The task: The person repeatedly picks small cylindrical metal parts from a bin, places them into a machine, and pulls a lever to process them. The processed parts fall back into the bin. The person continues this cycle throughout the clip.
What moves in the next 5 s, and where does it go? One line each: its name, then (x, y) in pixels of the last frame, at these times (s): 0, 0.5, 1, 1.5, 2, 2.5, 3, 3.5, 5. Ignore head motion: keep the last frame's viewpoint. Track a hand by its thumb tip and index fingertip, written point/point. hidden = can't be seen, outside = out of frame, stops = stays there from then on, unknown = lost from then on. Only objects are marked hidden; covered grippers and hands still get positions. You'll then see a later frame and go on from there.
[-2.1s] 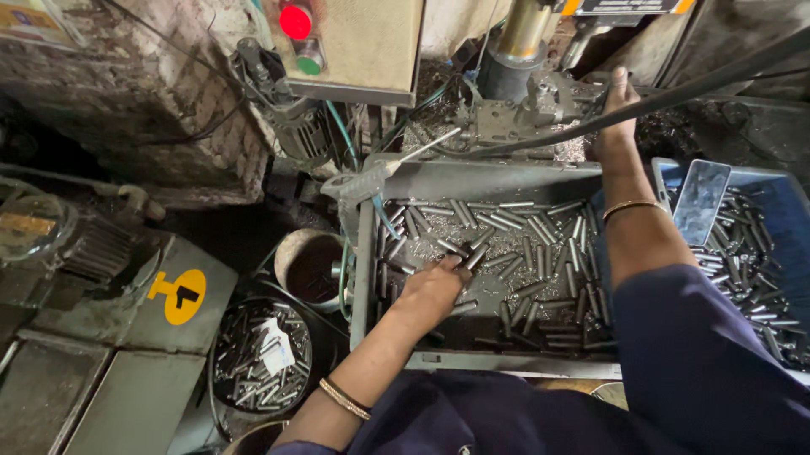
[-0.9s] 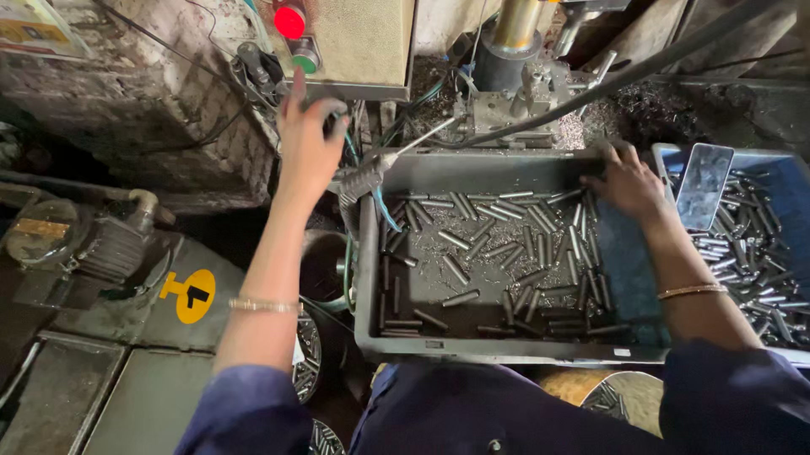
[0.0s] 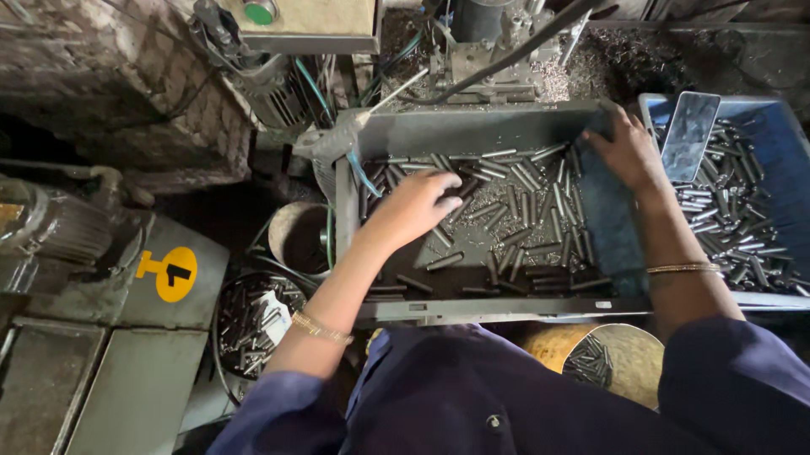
steel vise handle bar: (573, 38) (573, 38) (573, 38) (573, 38) (573, 38) (587, 24) (585, 29) (581, 27) (581, 24)
left hand: (463, 203)/(460, 182) (434, 214)/(441, 205) (427, 268)/(443, 238) (441, 244)/(455, 230) (458, 236)/(461, 209) (448, 240)/(464, 211) (452, 233)/(466, 218) (452, 231)/(466, 212) (477, 231)/(463, 159)
right hand: (586, 136)/(607, 99) (589, 133)/(604, 100) (588, 133)/(603, 103) (589, 133)/(605, 100) (588, 75)/(603, 45) outside (642, 6)/(625, 6) outside (545, 240)/(544, 214)

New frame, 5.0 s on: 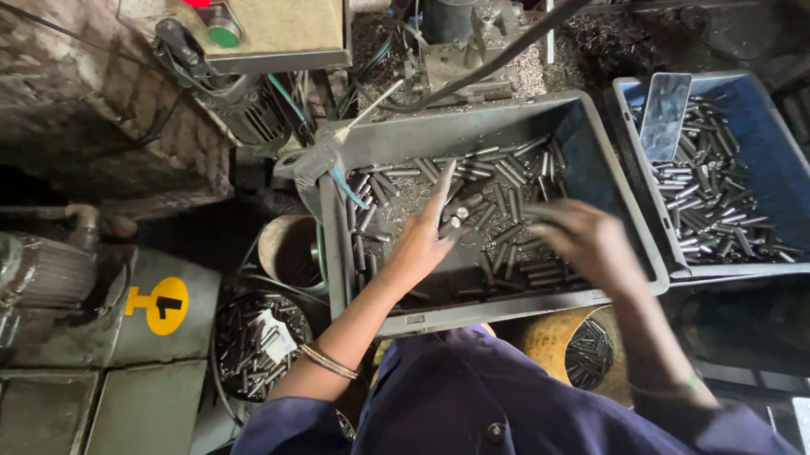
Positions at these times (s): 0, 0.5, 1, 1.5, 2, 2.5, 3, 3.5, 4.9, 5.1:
steel vise handle bar: (551, 32) (551, 32) (551, 32) (555, 26) (571, 18) (565, 15) (560, 11) (551, 5) (549, 24) (549, 24)
small steel pin: (454, 224) (531, 79) (507, 26) hidden hidden hidden hidden hidden hidden hidden
left hand: (468, 231)/(447, 161) (450, 239)/(457, 225) (452, 245)/(459, 235) (450, 249)/(456, 231) (437, 241)/(453, 223) (432, 237)/(450, 216) (432, 232)/(449, 213) (431, 230)/(453, 206) (309, 76)/(303, 74) (315, 91)/(307, 88)
right hand: (536, 233)/(532, 208) (525, 49)/(519, 56) (510, 29)/(506, 22) outside/(559, 4) outside/(573, 1) outside outside/(546, 6) outside (564, 127)/(585, 77) (565, 129)/(589, 79)

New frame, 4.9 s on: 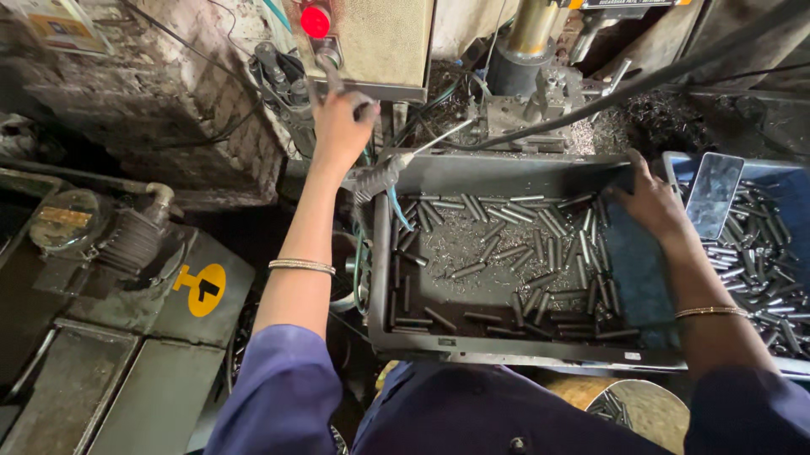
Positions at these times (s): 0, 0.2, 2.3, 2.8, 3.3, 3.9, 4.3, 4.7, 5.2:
right hand: (608, 190)/(635, 146) (608, 192)/(638, 148) (610, 187)/(633, 147) (613, 186)/(637, 147) (646, 163)/(654, 146) (642, 40)/(618, 47) (648, 71)/(630, 81) (645, 72)/(632, 80) (554, 92)/(562, 84)

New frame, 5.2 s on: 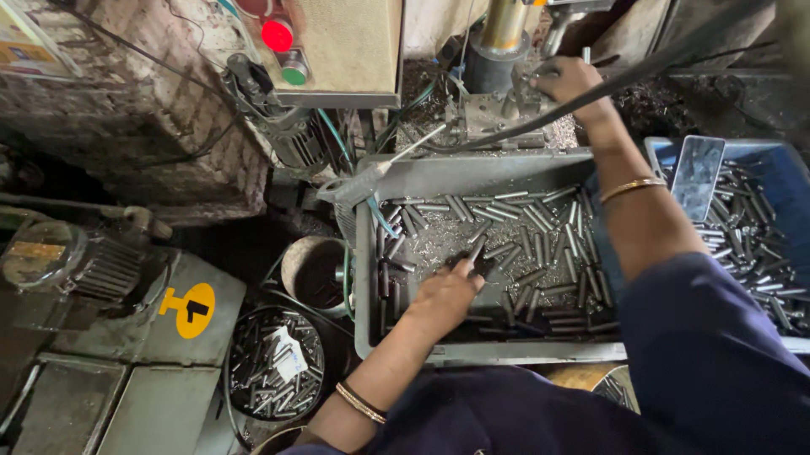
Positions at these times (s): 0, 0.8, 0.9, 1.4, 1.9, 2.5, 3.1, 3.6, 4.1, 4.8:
steel vise handle bar: (586, 68) (586, 68) (586, 68) (586, 68) (586, 68) (586, 68) (586, 68) (589, 84) stops
small steel pin: (475, 252) (454, 274) (453, 274) (454, 273) (459, 272) stops
small steel pin: hidden hidden hidden hidden (470, 238) (547, 157) (545, 80) hidden hidden hidden
left hand: (471, 290)/(472, 285) (459, 311)/(460, 305) (456, 313)/(455, 310) (450, 315)/(453, 315) (447, 312)/(446, 312) (455, 320)/(458, 315) (457, 322)/(460, 312) (458, 327)/(462, 314) (455, 325)/(461, 311) (454, 318)/(470, 296)
right hand: (533, 85)/(540, 76) (746, 356)/(742, 355) (746, 378)/(750, 376) (619, 250)/(616, 235) (487, 258)/(470, 251) (542, 170)/(542, 157) (546, 84)/(553, 76) (618, 46)/(594, 59) (634, 44)/(606, 61) (731, 27)/(694, 24)

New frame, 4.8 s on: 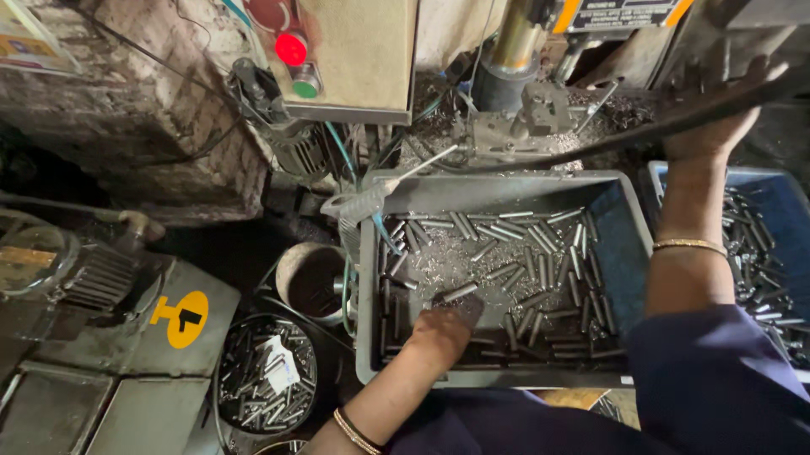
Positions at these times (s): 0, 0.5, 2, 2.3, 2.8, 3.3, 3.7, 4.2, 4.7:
steel vise handle bar: (596, 109) (605, 88) (592, 107) stops
small steel pin: hidden hidden hidden hidden hidden hidden hidden (447, 263) (460, 278)
left hand: (451, 334)/(468, 312) (447, 334)/(448, 325) (355, 127)/(355, 122) (349, 132)/(349, 129) (479, 255)/(480, 244) (443, 280)/(458, 268) (456, 278)/(465, 263) (456, 265)/(450, 251) (471, 267)/(465, 263)
right hand: (738, 58)/(702, 53) (607, 61)/(594, 65) (598, 197)/(623, 156) (595, 200)/(622, 158) (595, 198)/(618, 159) (592, 196)/(615, 159) (592, 196)/(615, 159) (592, 198)/(616, 161) (599, 195)/(621, 160)

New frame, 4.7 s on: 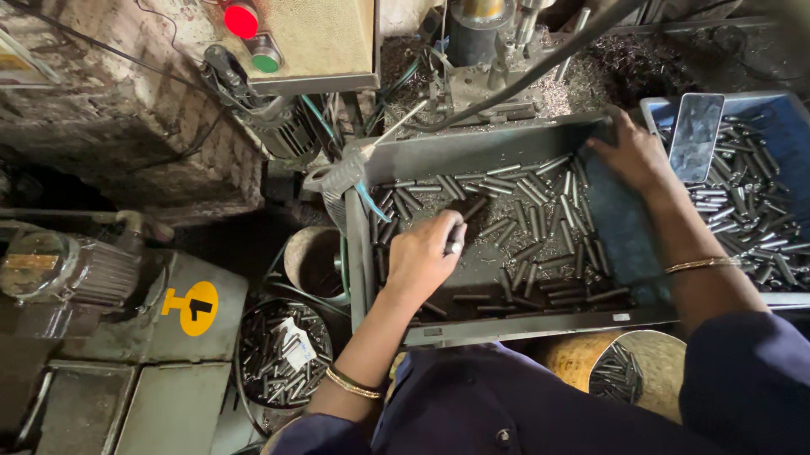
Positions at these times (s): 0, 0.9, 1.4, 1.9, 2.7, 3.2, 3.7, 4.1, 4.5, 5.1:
small steel pin: (453, 240) (473, 253) (476, 254) (474, 257) (465, 255) (465, 251) (463, 253) (465, 248) (539, 48) hidden
left hand: (464, 228)/(456, 224) (464, 250)/(470, 237) (469, 251)/(475, 236) (467, 256)/(475, 236) (456, 254)/(467, 234) (472, 242)/(467, 232) (482, 248)/(474, 215) (478, 255)/(467, 198) (462, 258)/(486, 212) (463, 262)/(491, 223)
right hand: (592, 141)/(613, 102) (630, 21)/(596, 37) (627, 30)/(605, 37) (618, 27)/(593, 50) (571, 38)/(574, 40) (747, 316)/(733, 304) (622, 270)/(623, 252) (477, 251)/(473, 239) (550, 58)/(553, 42) (579, 27)/(576, 26)

